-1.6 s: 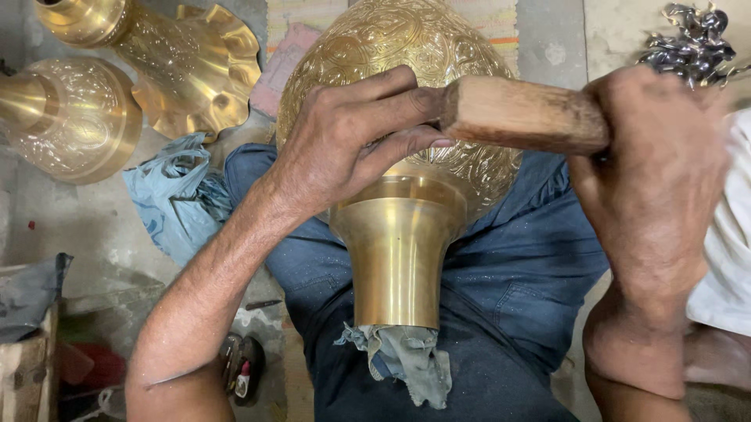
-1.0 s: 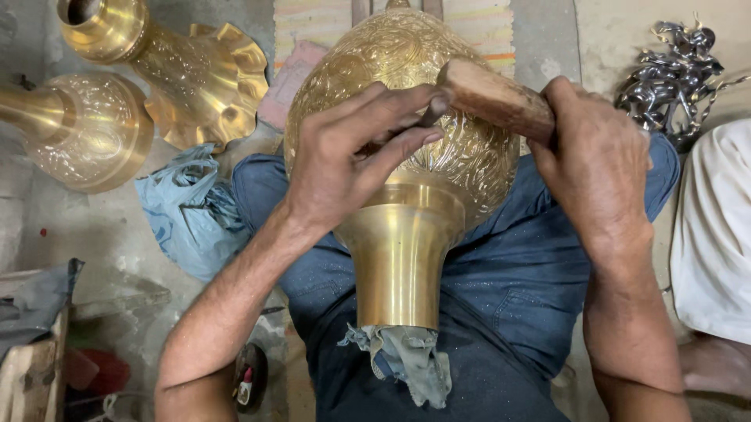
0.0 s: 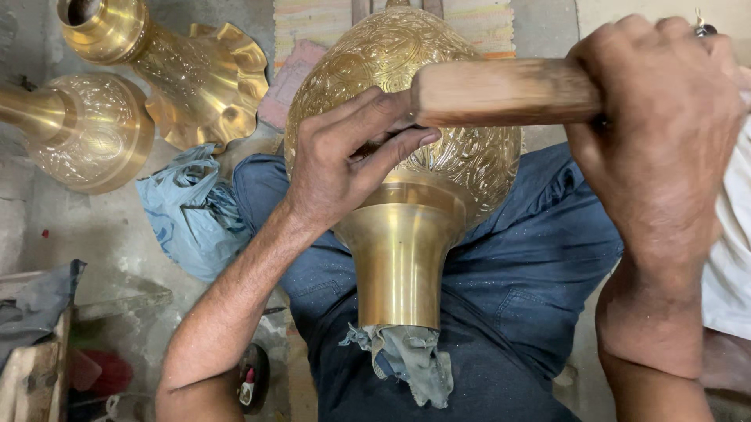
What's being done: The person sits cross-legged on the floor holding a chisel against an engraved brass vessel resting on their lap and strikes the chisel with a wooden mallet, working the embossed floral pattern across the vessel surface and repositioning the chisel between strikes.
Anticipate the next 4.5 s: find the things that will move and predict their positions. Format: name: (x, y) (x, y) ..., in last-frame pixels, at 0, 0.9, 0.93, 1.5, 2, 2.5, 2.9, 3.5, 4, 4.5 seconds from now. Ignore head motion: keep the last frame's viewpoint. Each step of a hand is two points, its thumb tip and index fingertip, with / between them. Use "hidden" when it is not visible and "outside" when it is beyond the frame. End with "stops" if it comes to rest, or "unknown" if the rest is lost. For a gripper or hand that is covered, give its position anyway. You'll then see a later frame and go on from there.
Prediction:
wooden mallet stick: (557, 93) (557, 103) (568, 96) (653, 60) (681, 73) (559, 102) (673, 77) (557, 121) (544, 92) (641, 18)
small metal chisel: (411, 122) (411, 125) (427, 119) (435, 113) (437, 113) (432, 117) (442, 113) (437, 117) (409, 102) (414, 101)
left hand: (428, 144)/(423, 93) (429, 142)/(427, 93) (428, 143)/(429, 92) (432, 141)/(433, 92) (433, 140)/(436, 89) (433, 139)/(433, 94) (432, 140)/(438, 90) (432, 141)/(438, 90) (416, 126)/(403, 81) (418, 126)/(409, 80)
right hand: (557, 93)/(584, 66) (557, 109)/(579, 88) (561, 108)/(573, 90) (557, 102)/(582, 94) (579, 92)/(604, 85) (565, 111)/(592, 87) (569, 105)/(590, 102) (564, 130)/(592, 113) (547, 105)/(559, 72) (560, 66)/(570, 38)

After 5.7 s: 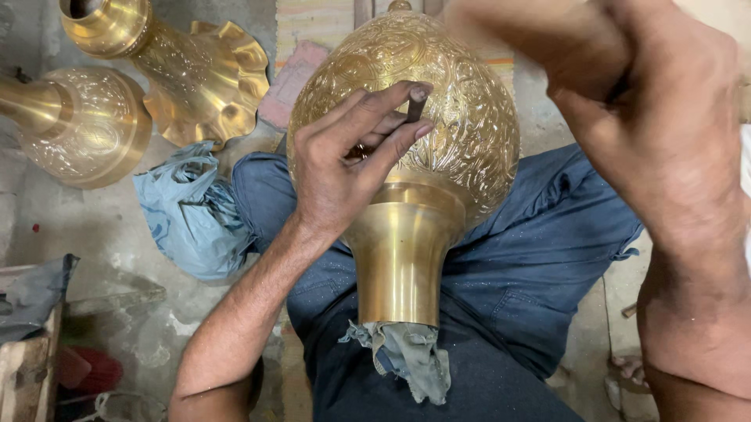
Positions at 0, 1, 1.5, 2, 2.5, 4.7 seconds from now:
wooden mallet stick: (569, 41) (547, 87) (571, 73) (524, 74) (498, 2) (500, 23)
small metal chisel: (415, 107) (416, 115) (420, 114) (396, 93) (387, 100) (397, 106)
left hand: (416, 130)/(408, 87) (420, 133)/(412, 84) (415, 133)/(417, 86) (410, 110)/(392, 78) (406, 114)/(381, 94) (410, 113)/(389, 92)
right hand: (570, 90)/(576, 62) (561, 101)/(585, 86) (543, 112)/(576, 87) (523, 74)/(542, 49) outside (559, 10)/(571, 9)

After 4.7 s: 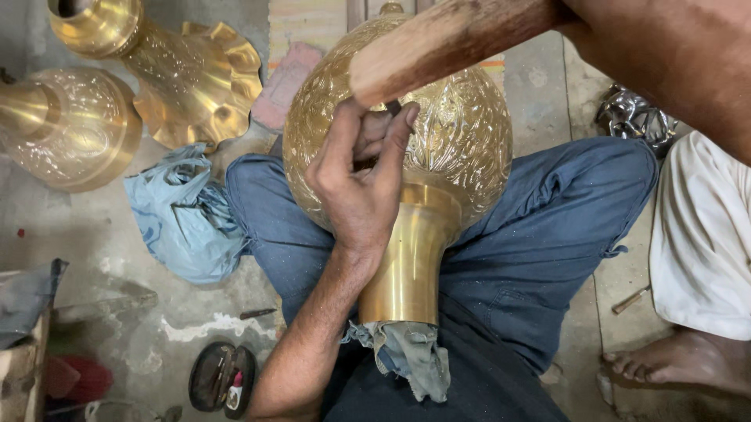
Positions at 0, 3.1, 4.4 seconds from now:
wooden mallet stick: (493, 26) (499, 45) (503, 45)
right hand: (551, 14)/(562, 13) (552, 41)/(563, 30) (560, 32)/(567, 33)

